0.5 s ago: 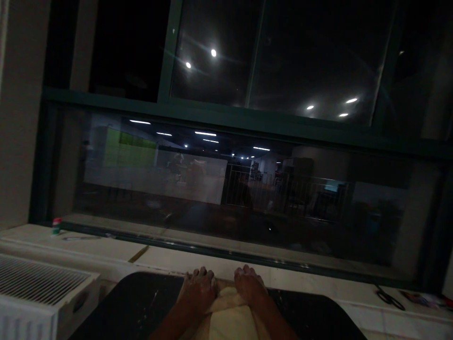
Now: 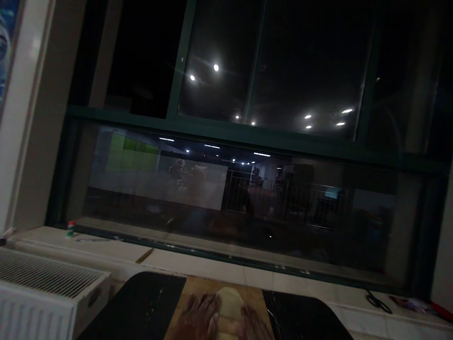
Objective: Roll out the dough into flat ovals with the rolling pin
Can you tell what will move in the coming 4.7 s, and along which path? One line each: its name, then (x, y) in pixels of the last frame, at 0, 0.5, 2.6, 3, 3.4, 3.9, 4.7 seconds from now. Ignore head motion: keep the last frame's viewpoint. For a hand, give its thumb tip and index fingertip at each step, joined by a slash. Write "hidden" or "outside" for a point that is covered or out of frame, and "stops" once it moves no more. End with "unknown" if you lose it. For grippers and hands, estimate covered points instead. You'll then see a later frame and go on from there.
wooden rolling pin: (229, 326) (226, 316) (242, 334) (241, 323) outside outside (242, 313)
flat oval of dough: (229, 317) (227, 309) (235, 328) (237, 322) (235, 326) stops
left hand: (211, 315)/(220, 302) (215, 306)/(222, 293) (224, 301)/(230, 284) (227, 300)/(230, 284) (222, 322)/(233, 303) (223, 320)/(232, 301) (225, 287)/(227, 274)
right hand: (241, 324)/(236, 311) (237, 302)/(232, 292) (270, 328)/(261, 310) (258, 309)/(250, 295) outside/(254, 326) (260, 333)/(251, 317) unknown

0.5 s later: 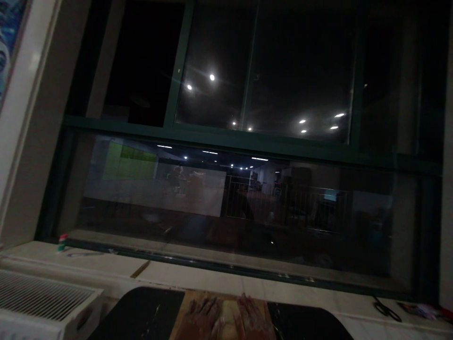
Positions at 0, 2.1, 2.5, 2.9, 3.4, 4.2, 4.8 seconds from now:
wooden rolling pin: (228, 331) outside (245, 338) outside outside (245, 327) outside
flat oval of dough: (229, 323) outside (240, 338) outside stops
left hand: (216, 320)/(223, 305) (225, 315)/(231, 295) (228, 313)/(231, 295) (224, 338)/(235, 317) (225, 335)/(234, 314) (227, 299)/(228, 285) (225, 326)/(234, 315)
right hand: (239, 315)/(233, 303) outside/(264, 323) (261, 322)/(252, 306) outside outside/(254, 331) unknown

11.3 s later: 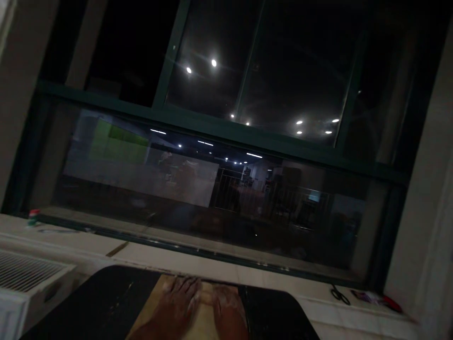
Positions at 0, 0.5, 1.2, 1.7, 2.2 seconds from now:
wooden rolling pin: (206, 297) (190, 319) (198, 335) (199, 308) (195, 327)
flat oval of dough: (204, 320) (192, 324) (198, 328) (199, 318) (197, 318)
left hand: (192, 297)/(200, 287) (174, 302)/(186, 297) (175, 320)/(190, 301) (186, 278)/(190, 273) (177, 313)/(186, 296)
right hand: (218, 299)/(211, 290) (212, 308)/(209, 304) (219, 310)/(214, 301) (222, 287)/(219, 280) (217, 319)/(211, 307)

